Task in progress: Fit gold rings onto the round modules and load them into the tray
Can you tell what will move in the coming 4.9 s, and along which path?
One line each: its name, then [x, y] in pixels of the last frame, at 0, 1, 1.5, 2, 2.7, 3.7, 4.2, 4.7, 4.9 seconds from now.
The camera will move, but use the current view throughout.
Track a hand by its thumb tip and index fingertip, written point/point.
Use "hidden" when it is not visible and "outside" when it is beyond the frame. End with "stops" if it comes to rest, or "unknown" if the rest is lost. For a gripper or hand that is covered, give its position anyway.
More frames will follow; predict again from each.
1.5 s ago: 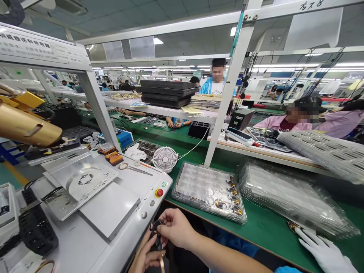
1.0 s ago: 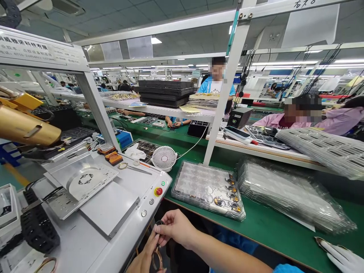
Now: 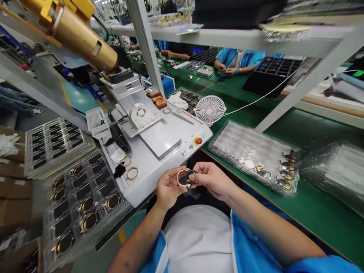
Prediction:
gold ring: [183, 178] [184, 181] [183, 182] [168, 181] [168, 177] [227, 168] hidden hidden hidden
round black module: [191, 177] [184, 181] [183, 182] [168, 181] [168, 177] [227, 168] hidden hidden hidden
gold ring: [77, 170] [77, 170] [77, 170] [77, 170] [77, 170] [77, 170] [80, 173] [99, 163] [106, 159]
left hand: [186, 190]/[179, 171] [186, 192]/[177, 173] [184, 187]/[178, 176] [168, 185]/[162, 169] [175, 184]/[160, 166] [190, 191]/[183, 172] [90, 173]/[86, 170] [94, 174]/[95, 172] [102, 172]/[105, 172]
right hand: [187, 178]/[195, 177] [181, 181]/[189, 172] [182, 186]/[187, 180] [181, 139]/[185, 137] [177, 142]/[183, 145] [225, 174]/[232, 179] unknown

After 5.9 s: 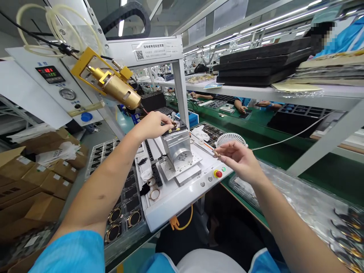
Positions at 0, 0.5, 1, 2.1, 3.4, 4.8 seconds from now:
gold ring: [218, 153] [223, 172] [226, 184] [214, 217] [195, 215] [204, 221]
round black module: hidden hidden hidden [353, 205] [200, 195] [211, 201]
left hand: [172, 126]/[170, 131] [179, 139]/[174, 126] [203, 210]/[202, 199] [214, 218]/[210, 209] [196, 218]/[198, 199] [207, 229]/[210, 214]
right hand: [218, 156]/[221, 149] [223, 190]/[222, 171] [218, 196]/[217, 177] [337, 185]/[345, 195] [203, 178]/[206, 181] [207, 207]/[207, 202]

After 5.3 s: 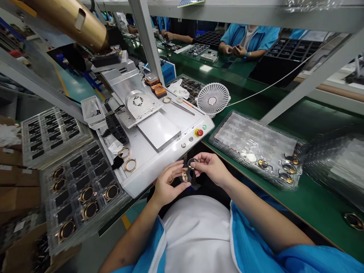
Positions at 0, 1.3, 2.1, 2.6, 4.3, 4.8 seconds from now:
gold ring: [185, 176] [188, 174] [168, 172] [170, 171] [315, 195] hidden
round black module: [192, 163] [188, 174] [168, 172] [170, 171] [315, 195] hidden
left hand: [188, 184]/[184, 166] [185, 187]/[176, 168] [174, 180]/[163, 161] [180, 177]/[164, 157] [193, 176]/[194, 169] [118, 191]/[116, 177]
right hand: [189, 165]/[193, 164] [178, 179]/[188, 170] [179, 127]/[183, 130] [173, 172]/[182, 171] [311, 190]/[316, 203] unknown

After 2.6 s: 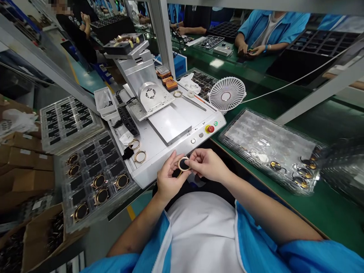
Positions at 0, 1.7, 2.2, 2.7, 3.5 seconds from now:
gold ring: [184, 164] [331, 203] hidden hidden hidden
round black module: [184, 164] [331, 203] hidden hidden hidden
gold ring: [124, 39] [124, 39] [124, 39] [124, 39] [130, 28]
gold ring: [121, 181] [121, 181] [119, 184] [121, 185] [113, 43]
left hand: [189, 171]/[175, 151] [202, 172]/[203, 165] [128, 180]/[126, 166] [121, 188]/[123, 191] [116, 57]/[118, 65]
right hand: [183, 166]/[192, 166] [329, 196]/[334, 210] unknown

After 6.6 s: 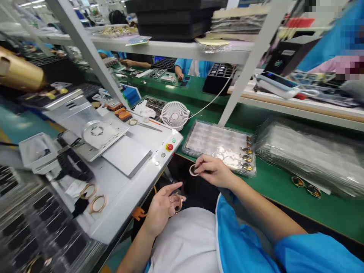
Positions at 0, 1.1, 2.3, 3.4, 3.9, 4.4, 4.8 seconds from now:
gold ring: [176, 202] [151, 216] [172, 208] [153, 201] [156, 203] stops
round black module: [194, 170] [159, 187] [160, 179] [161, 192] [156, 203] stops
left hand: [175, 210]/[177, 186] [142, 232]/[153, 190] [179, 220]/[164, 187] [155, 211]/[149, 193] [162, 214]/[150, 195] stops
right hand: [197, 171]/[196, 175] [160, 188]/[156, 190] [155, 180]/[154, 177] [157, 195]/[165, 193] [156, 206]/[162, 195] [154, 206]/[160, 194] [149, 209]/[163, 200]

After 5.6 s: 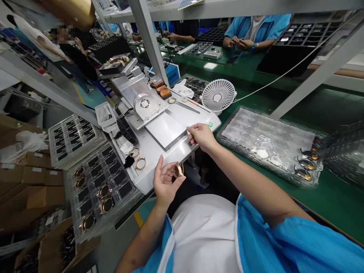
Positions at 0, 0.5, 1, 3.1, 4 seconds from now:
gold ring: hidden [133, 70] [133, 70] [133, 70] [182, 81]
gold ring: [104, 191] [104, 191] [104, 191] [111, 179] [133, 72]
left hand: [183, 176]/[161, 156] [184, 174]/[163, 157] [186, 173]/[167, 156] [110, 183]/[111, 183] [135, 79]/[137, 81]
right hand: [187, 128]/[190, 131] [176, 145]/[187, 147] [177, 170]/[187, 169] [188, 106]/[198, 107] [179, 89]/[179, 81]

